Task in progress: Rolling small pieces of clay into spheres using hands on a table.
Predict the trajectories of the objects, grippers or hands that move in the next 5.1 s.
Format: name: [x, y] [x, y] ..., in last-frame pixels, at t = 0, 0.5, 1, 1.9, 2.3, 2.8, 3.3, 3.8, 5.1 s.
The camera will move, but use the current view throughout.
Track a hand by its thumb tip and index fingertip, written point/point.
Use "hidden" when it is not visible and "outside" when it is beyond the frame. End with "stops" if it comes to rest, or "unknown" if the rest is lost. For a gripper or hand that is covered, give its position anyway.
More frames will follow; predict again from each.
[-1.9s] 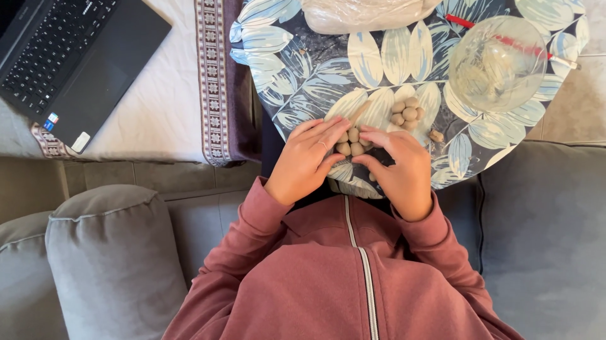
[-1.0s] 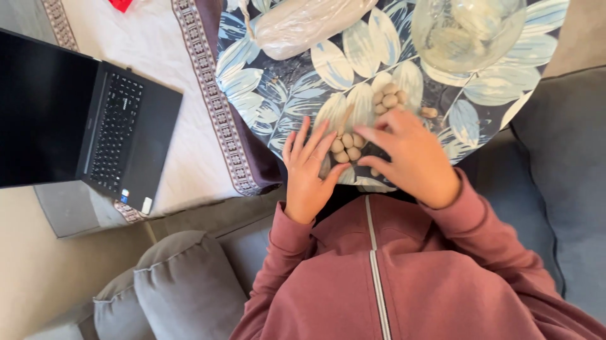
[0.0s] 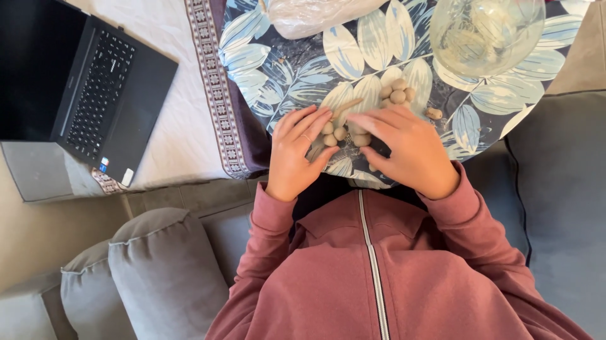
larger cluster of clay balls: [345, 134] [345, 134] [334, 137] [337, 130] [336, 133] [334, 128] stops
single small clay ball: [372, 168] [372, 168] [372, 168] [372, 168] [372, 168] hidden hidden hidden [347, 139]
left hand: [341, 145]/[332, 111] [342, 136]/[341, 121] [311, 129]/[307, 113] [346, 154]/[326, 108] [337, 139]/[328, 118] [336, 136]/[327, 112] [337, 137]/[325, 113] [338, 138]/[331, 112] [330, 141]/[326, 114]
right hand: [365, 146]/[349, 119] [356, 145]/[351, 120] [351, 154]/[349, 119] [347, 141]/[341, 118] [348, 138]/[339, 122] [342, 139]/[333, 120] [337, 139]/[331, 117] [346, 130]/[331, 111] [350, 146]/[345, 133]

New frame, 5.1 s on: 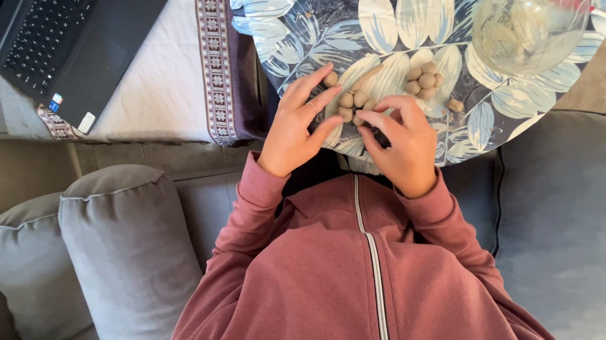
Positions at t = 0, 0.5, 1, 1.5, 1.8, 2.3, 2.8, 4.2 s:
single small clay ball: [359, 120] [366, 130] [390, 118] [392, 115] hidden hidden hidden hidden
left hand: [341, 120]/[343, 89] [337, 115]/[339, 82] [338, 105]/[335, 93] [358, 126]/[368, 115] [348, 125]/[349, 88] [346, 112]/[352, 91] [352, 120]/[352, 90] [360, 121]/[353, 103]
right hand: [361, 128]/[361, 113] [365, 129]/[364, 121] [383, 123]/[384, 106] [359, 127]/[366, 111] [360, 120]/[359, 110] [356, 113]/[362, 93] [369, 126]/[372, 99] [351, 109]/[353, 103]

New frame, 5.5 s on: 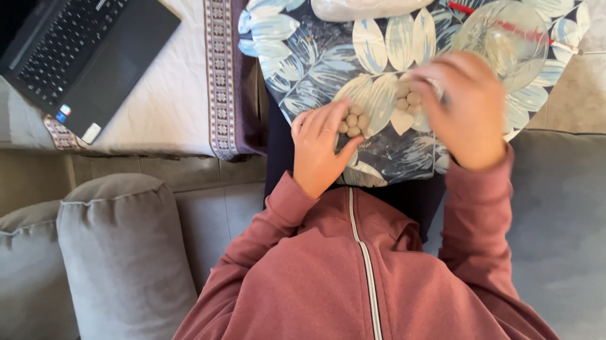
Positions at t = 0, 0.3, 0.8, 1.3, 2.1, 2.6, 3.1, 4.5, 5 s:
larger cluster of clay balls: [353, 121] [349, 122] [349, 122] [348, 117] [344, 126] [341, 126] [342, 125] [340, 120] [358, 114]
left hand: [360, 140]/[344, 100] [336, 142]/[341, 102] [336, 134]/[348, 87] [344, 135]/[352, 88] [340, 146]/[320, 115] [352, 138]/[333, 110] [351, 137]/[328, 107] [348, 136]/[333, 96] [352, 132]/[359, 93]
right hand: [412, 83]/[414, 75] [460, 119]/[464, 97] [367, 139]/[365, 107] [352, 133]/[358, 98] [356, 152]/[364, 116] [366, 139]/[341, 100] [363, 143]/[352, 102] [346, 136]/[355, 94] [357, 127]/[364, 90]

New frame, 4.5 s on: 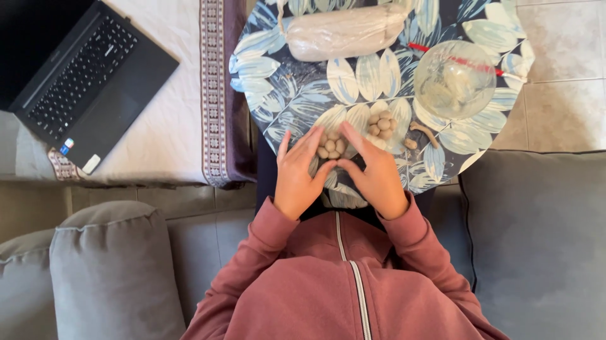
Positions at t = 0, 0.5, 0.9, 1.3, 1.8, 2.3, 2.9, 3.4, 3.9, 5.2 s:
larger cluster of clay balls: [330, 145] [346, 140] [335, 158] [340, 159] [341, 158] [344, 159] [344, 161] [344, 160] hidden [335, 149]
left hand: [338, 160]/[322, 125] [341, 156]/[345, 122] [326, 170]/[323, 138] [331, 175]/[330, 141] [334, 176]/[331, 142] [338, 178]/[336, 142] [342, 179]/[342, 143] [344, 177]/[343, 141] [350, 167]/[352, 137] [340, 164]/[334, 133]
right hand: [337, 160]/[342, 122] [345, 151]/[349, 118] [344, 170]/[341, 138] [347, 170]/[345, 140] [346, 170]/[344, 140] [346, 169]/[344, 137] [343, 167]/[342, 134] [342, 165]/[343, 131] [376, 145]/[388, 129] [375, 138]/[388, 110]

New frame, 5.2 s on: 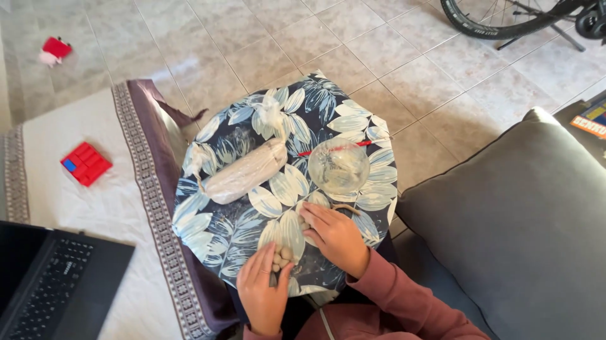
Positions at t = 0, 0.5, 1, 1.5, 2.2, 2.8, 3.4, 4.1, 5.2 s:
smaller clay ball flower: [307, 219] [304, 221] [308, 221] [307, 234] [305, 242] [306, 236] [308, 233] stops
left hand: [293, 266]/[273, 245] [292, 265]/[273, 245] [291, 263]/[265, 240] [279, 266]/[262, 252] [281, 264]/[264, 260] [286, 267]/[261, 257] [278, 261]/[263, 254] [284, 255]/[278, 250] [292, 260]/[242, 242]
right hand: [305, 233]/[301, 210] [303, 233]/[300, 210] [303, 232]/[299, 214] [291, 247]/[280, 232] [287, 262]/[276, 248] [287, 261]/[276, 248] [286, 265]/[280, 241] [309, 248]/[299, 236] [285, 261]/[268, 252]

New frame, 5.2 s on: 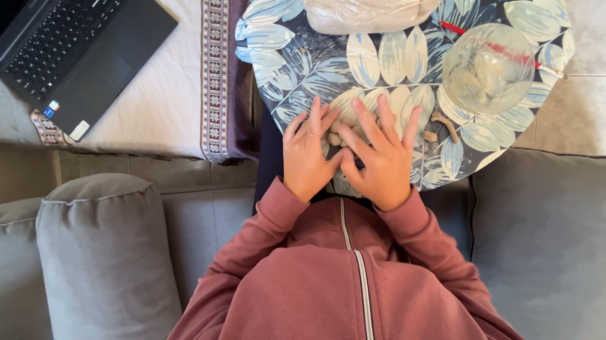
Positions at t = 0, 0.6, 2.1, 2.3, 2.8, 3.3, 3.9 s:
larger cluster of clay balls: [339, 133] [340, 134] [351, 133] stops
thin rolled clay strip: [447, 124] [447, 124] [447, 124] [447, 124] [447, 124] [458, 124] [472, 125]
small rough clay lump: [430, 136] [430, 136] [430, 136] [430, 136] hidden hidden [472, 132]
left hand: [348, 144]/[315, 95] [357, 141]/[339, 104] [355, 151]/[323, 109] [341, 148]/[338, 112] [342, 153]/[329, 113] [351, 149]/[338, 115] [340, 152]/[336, 121]
right hand: [346, 144]/[335, 123] [356, 152]/[339, 127] [357, 157]/[372, 124] [346, 162]/[366, 122] [396, 145]/[403, 117] [448, 143]/[438, 131] [474, 140]/[480, 118]

